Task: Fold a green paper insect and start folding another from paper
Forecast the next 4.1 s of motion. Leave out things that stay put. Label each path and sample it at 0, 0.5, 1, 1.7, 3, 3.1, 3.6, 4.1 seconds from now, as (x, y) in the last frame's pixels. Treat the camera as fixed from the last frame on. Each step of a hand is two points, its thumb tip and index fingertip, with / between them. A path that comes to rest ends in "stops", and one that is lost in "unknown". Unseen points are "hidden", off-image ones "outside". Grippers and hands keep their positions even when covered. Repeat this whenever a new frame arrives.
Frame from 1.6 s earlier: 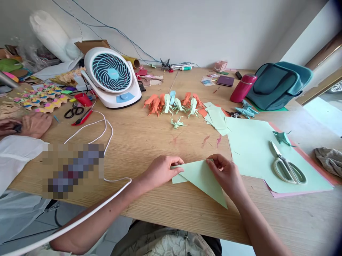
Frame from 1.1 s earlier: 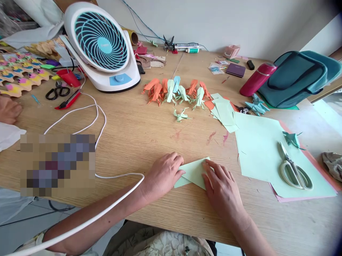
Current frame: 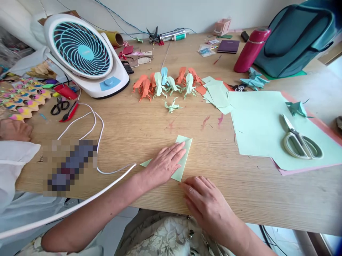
left hand: (180, 164)/(188, 151) (182, 169)/(192, 150) (181, 168)/(192, 153) (181, 162)/(187, 145) (184, 160)/(187, 142) (184, 160)/(187, 142) (184, 157)/(186, 141) (185, 153)/(187, 141)
right hand: (188, 194)/(182, 193) (203, 149)/(194, 145) (200, 153)/(190, 145) (180, 184)/(174, 172) (180, 184)/(174, 176) stops

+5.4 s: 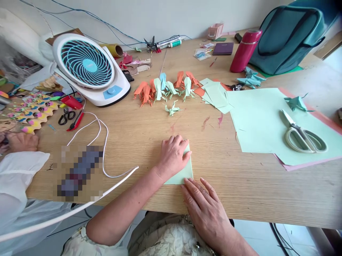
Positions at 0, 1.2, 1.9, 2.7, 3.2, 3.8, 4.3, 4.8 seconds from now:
left hand: (190, 152)/(189, 144) (186, 155)/(189, 150) (193, 169)/(193, 149) (196, 178)/(192, 153) (191, 170)/(191, 159) (181, 162)/(189, 156) (182, 163)/(189, 156) (187, 159)/(187, 143)
right hand: (191, 202)/(181, 188) (190, 201)/(180, 189) (193, 205)/(182, 197) (199, 155)/(194, 153) (197, 150)/(192, 147) (204, 169)/(195, 166) (206, 192)/(195, 187) (209, 184)/(199, 182)

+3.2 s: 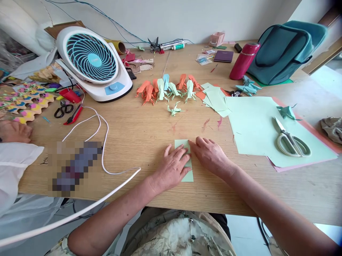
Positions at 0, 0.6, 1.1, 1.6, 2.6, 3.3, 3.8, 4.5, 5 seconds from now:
green paper folded into a triangle: (184, 164) (183, 165) (183, 165) (182, 165) (180, 168) (182, 150) (178, 139) (169, 133) (171, 132)
white-handled scissors: (289, 139) (289, 139) (289, 139) (289, 139) (289, 139) (289, 139) (289, 139) (286, 136) (255, 151)
left hand: (191, 168)/(191, 158) (182, 160)/(190, 155) (183, 161)/(190, 155) (188, 158)/(188, 143) (186, 133)/(184, 137) (179, 126)/(183, 129) (176, 126)/(177, 128) (169, 121)/(172, 126) (168, 122)/(172, 123)
right hand: (197, 149)/(193, 146) (203, 167)/(194, 165) (205, 189)/(195, 184) (208, 181)/(199, 179) (183, 146)/(192, 152) (189, 138)/(201, 149) (236, 129)/(234, 125) (283, 143)/(291, 150) unknown

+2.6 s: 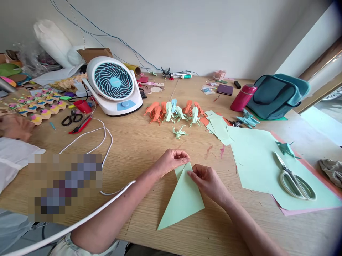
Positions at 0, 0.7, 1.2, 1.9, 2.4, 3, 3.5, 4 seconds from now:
green paper folded into a triangle: (183, 198) (186, 178) (183, 164) (174, 157) (176, 156) (177, 158) (179, 162) (180, 162)
white-handled scissors: (292, 179) (292, 179) (292, 179) (289, 174) (261, 188) (194, 223) (199, 220) (204, 218)
left hand: (192, 160)/(189, 163) (186, 153)/(188, 155) (182, 151)/(183, 153) (175, 145)/(177, 150) (174, 145)/(177, 147) (176, 145)/(180, 148) (178, 149)/(182, 150) (183, 165)/(186, 156)
right hand: (188, 173)/(196, 181) (195, 166)/(205, 178) (240, 162)/(238, 157) (287, 181)/(296, 190) unknown

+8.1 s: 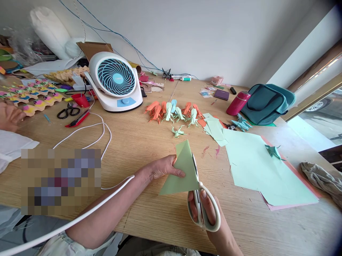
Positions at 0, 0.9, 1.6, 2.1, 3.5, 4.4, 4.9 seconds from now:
green paper folded into a triangle: (181, 173) (183, 173) (180, 179) (180, 181) (181, 188) (181, 176) (180, 174)
white-handled scissors: (200, 193) (201, 193) (197, 193) (197, 193) hidden (237, 176) (266, 171)
green paper strip: hidden hidden hidden hidden hidden (198, 177) (201, 169)
left hand: (186, 178)/(192, 168) (186, 179)/(190, 172) (185, 161)/(187, 160) (185, 163)/(188, 164) (187, 168)/(191, 169) (183, 159)/(185, 157) (183, 156)/(183, 152)
right hand: (200, 191)/(188, 201) (201, 190)/(189, 202) (196, 190)/(192, 217) (196, 191)/(192, 216) unknown

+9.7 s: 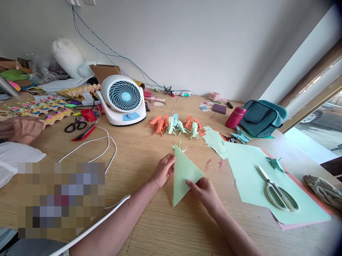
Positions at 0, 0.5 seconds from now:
green paper folded into a triangle: (184, 175) (208, 160)
left hand: (177, 157)/(176, 160) (180, 158)/(179, 151)
right hand: (183, 180)/(186, 190) (212, 165)/(210, 172)

